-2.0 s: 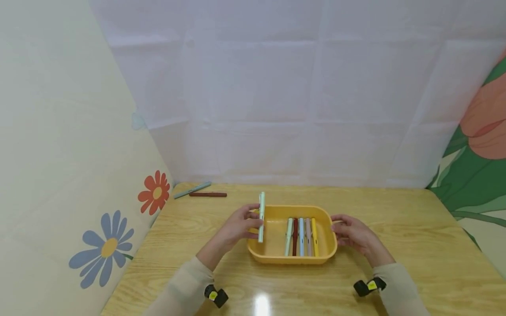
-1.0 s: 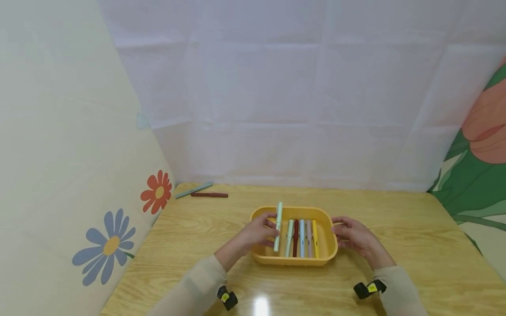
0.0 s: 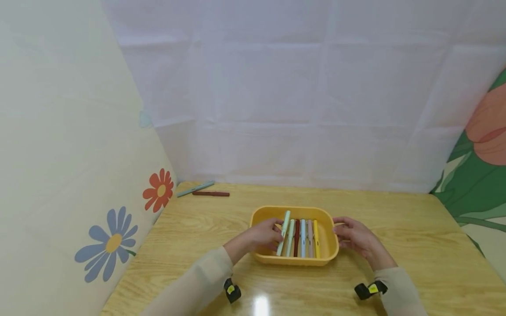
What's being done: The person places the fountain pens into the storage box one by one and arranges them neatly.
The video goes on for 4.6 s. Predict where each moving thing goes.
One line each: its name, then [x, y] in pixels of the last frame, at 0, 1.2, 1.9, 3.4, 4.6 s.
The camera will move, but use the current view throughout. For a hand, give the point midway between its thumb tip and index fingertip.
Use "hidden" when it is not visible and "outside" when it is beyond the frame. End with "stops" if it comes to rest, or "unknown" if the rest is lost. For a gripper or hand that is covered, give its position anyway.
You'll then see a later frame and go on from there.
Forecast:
left hand: [268, 230] [267, 239] [267, 240] [244, 196] [211, 190]

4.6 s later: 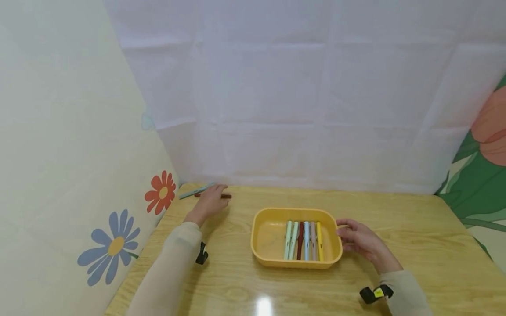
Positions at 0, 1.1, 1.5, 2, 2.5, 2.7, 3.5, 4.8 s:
dark red fountain pen: [214, 196] [215, 196] [218, 200] [220, 204] [223, 205] [226, 206] [232, 209] [246, 218]
left hand: [213, 192] [206, 198] [205, 199] [205, 202] [211, 202] [213, 203] [219, 206] [233, 213]

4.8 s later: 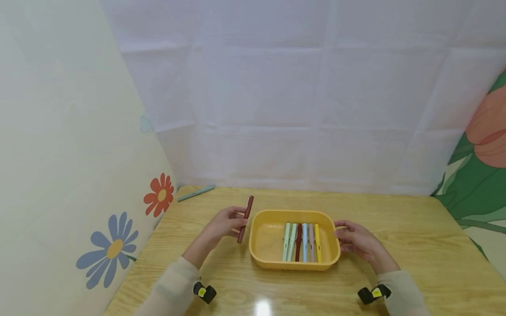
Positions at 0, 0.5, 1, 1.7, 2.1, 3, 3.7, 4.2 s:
dark red fountain pen: [245, 219] [255, 224] [263, 231] [270, 236] [273, 238] [279, 237] [280, 239] [282, 241]
left hand: [232, 215] [241, 220] [249, 226] [256, 232] [258, 233] [265, 234] [267, 243] [266, 245]

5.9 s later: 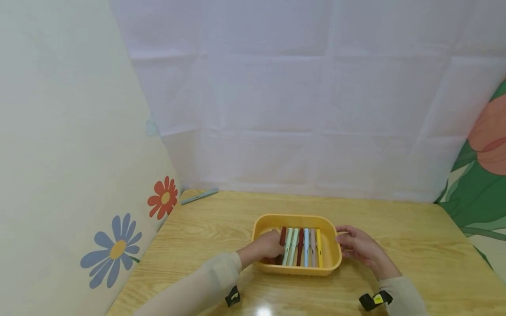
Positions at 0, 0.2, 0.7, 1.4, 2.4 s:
left hand: [263, 248] [262, 245] [256, 218] [233, 197] [205, 189]

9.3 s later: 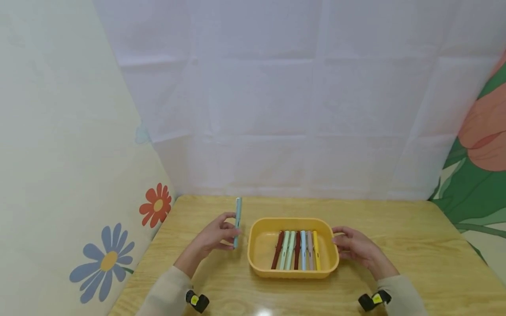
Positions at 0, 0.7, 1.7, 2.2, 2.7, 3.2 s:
teal blue fountain pen: [237, 223] [246, 227] [261, 234] [265, 237] [268, 241] [270, 243]
left hand: [223, 220] [233, 227] [247, 235] [250, 238] [253, 241] [253, 246]

